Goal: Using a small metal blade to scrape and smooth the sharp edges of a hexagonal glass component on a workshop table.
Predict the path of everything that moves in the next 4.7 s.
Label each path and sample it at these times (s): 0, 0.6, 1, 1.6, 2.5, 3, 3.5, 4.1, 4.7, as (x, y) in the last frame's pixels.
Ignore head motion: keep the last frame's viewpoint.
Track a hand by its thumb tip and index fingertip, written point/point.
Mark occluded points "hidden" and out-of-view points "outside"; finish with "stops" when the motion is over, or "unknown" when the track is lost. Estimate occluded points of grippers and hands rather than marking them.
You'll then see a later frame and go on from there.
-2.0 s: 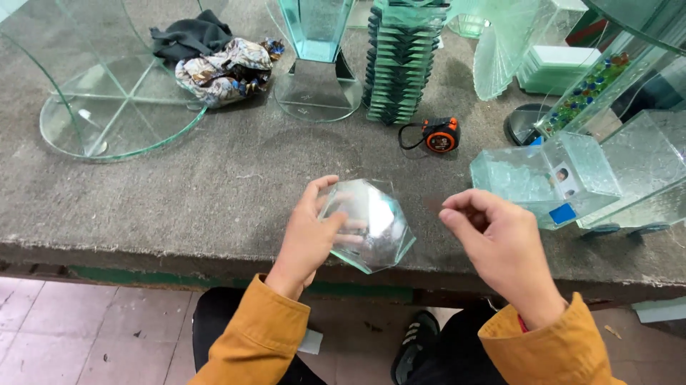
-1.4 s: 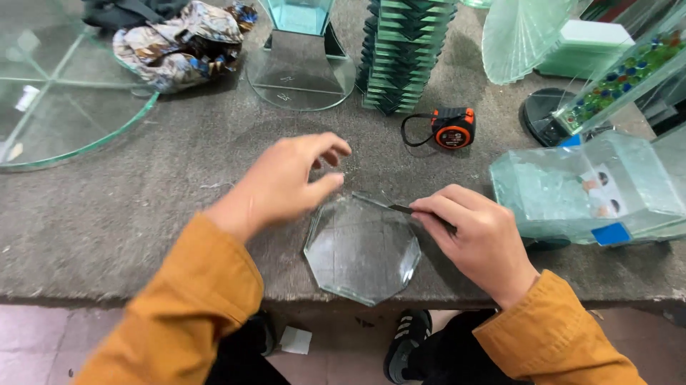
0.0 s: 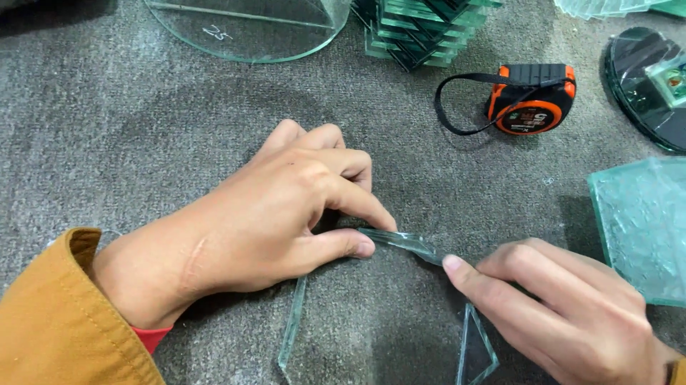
clear polygonal glass plate: (384, 326) (385, 327) (384, 330) (373, 335) (374, 338) (380, 339) (384, 341) stops
small metal blade: (433, 259) (422, 250) (436, 257) (449, 257) (384, 251) (422, 262) (444, 257) (467, 252) (476, 290)
left hand: (379, 258)/(395, 242) (380, 257)/(398, 241) (377, 259)/(397, 241) (344, 255)/(368, 233) (345, 267)/(367, 238) (348, 268)/(374, 238) (347, 266)/(373, 236) stops
right hand: (472, 287)/(455, 270) (448, 263)/(454, 269) (455, 265)/(453, 256) (483, 266)/(472, 259) (438, 281)/(396, 252) (488, 291)/(443, 261) (534, 300)/(476, 262) (505, 285)/(484, 246) (497, 290)/(486, 281)

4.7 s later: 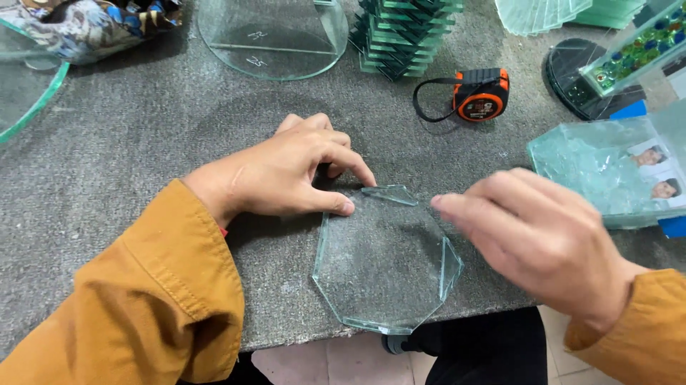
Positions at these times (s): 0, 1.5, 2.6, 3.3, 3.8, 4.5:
small metal blade: (437, 211) (388, 202) (417, 212) (427, 216) (405, 210) (412, 215)
right hand: (450, 209)/(442, 204) (441, 206)/(396, 201) (459, 224)/(431, 205) (462, 229)/(439, 213) (449, 214)/(415, 206) (458, 230)/(425, 217)

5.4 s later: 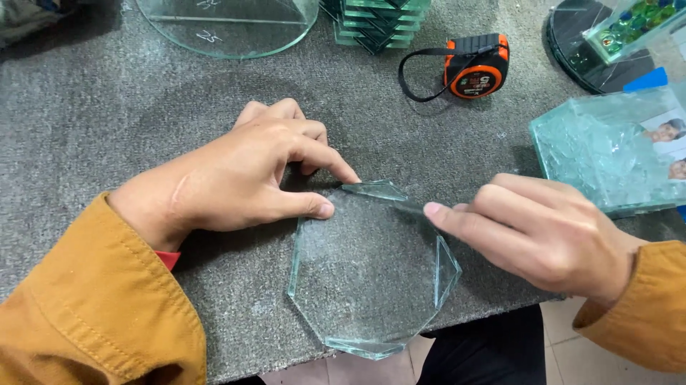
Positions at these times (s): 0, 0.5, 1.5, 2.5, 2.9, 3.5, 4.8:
small metal blade: (413, 210) (407, 206) (384, 198) (390, 204) (393, 204) (370, 198) (374, 207)
left hand: (334, 221)/(355, 193) (336, 222)/(355, 196) (334, 220)/(354, 193) (334, 219)/(354, 195) (337, 219)/(354, 195) (333, 216)/(350, 177) (333, 218)/(341, 179)
right hand: (447, 219)/(435, 203) (449, 221)/(424, 207) (431, 202)/(400, 194) (436, 213)/(408, 203) (422, 215)/(423, 211) (403, 205)/(392, 199) (407, 222)/(406, 213)

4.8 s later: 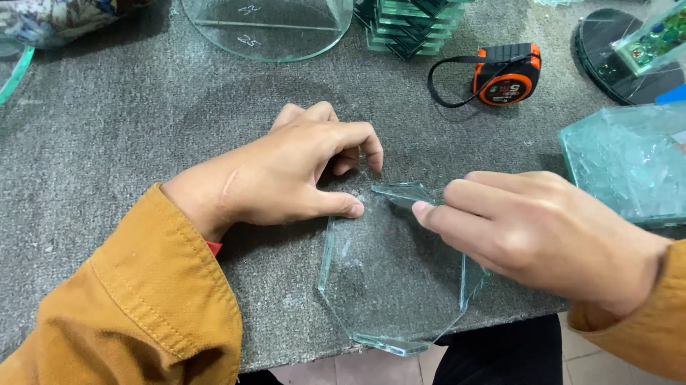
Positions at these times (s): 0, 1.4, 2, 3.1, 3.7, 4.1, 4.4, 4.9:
right hand: (438, 223)/(436, 215) (444, 223)/(432, 212) (421, 214)/(444, 212) (433, 224)/(439, 218) (427, 212)/(429, 210) (423, 208)/(437, 213) (434, 209)/(440, 212) (429, 235)/(426, 231)

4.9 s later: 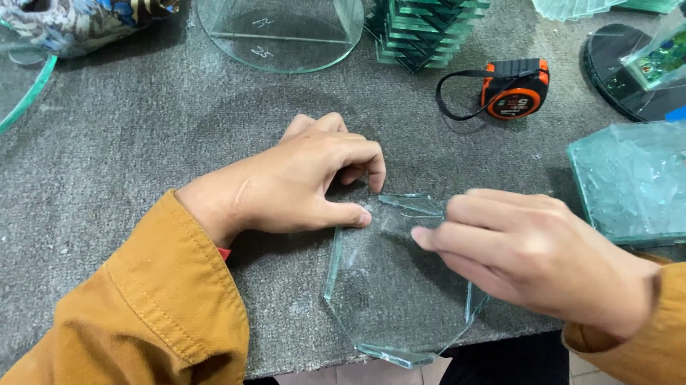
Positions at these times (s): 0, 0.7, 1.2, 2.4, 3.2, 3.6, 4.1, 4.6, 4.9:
small metal blade: (420, 213) (430, 215) (410, 209) (402, 209) (405, 211) (401, 212) stops
left hand: (371, 224)/(367, 198) (368, 224)/(367, 198) (372, 227)/(387, 204) stops
right hand: (434, 247)/(431, 243) (453, 222)/(474, 229) (442, 220)/(429, 212) (431, 226)/(423, 217) (438, 225)/(425, 218) (432, 229)/(416, 221) (433, 234)/(419, 224) (429, 228)/(417, 219) (428, 235)/(413, 223)

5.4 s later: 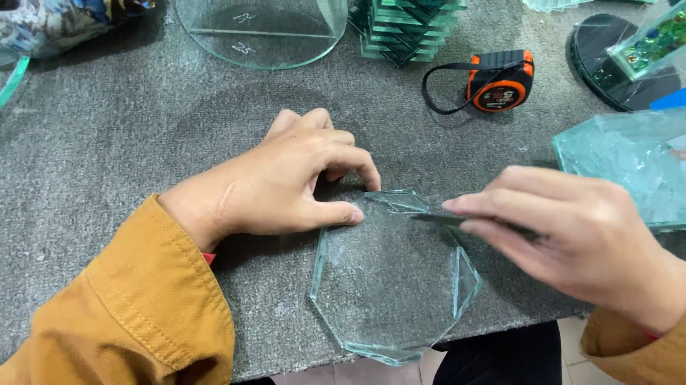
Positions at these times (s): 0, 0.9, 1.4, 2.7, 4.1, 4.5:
clear polygonal glass plate: (393, 276) (391, 277) (392, 277) (389, 254) stops
small metal blade: (439, 219) (437, 229) (429, 209) (539, 252) (531, 204) (534, 206)
left hand: (362, 224)/(371, 203) (361, 223)/(370, 203) (361, 223)/(370, 203) (357, 176)/(362, 185) (422, 200)/(426, 181) (442, 159)/(417, 159)
right hand: (463, 228)/(447, 210) (472, 237)/(454, 230) (457, 218)/(447, 211) (529, 241)/(533, 295) (554, 210)/(540, 212) (558, 214)/(543, 214)

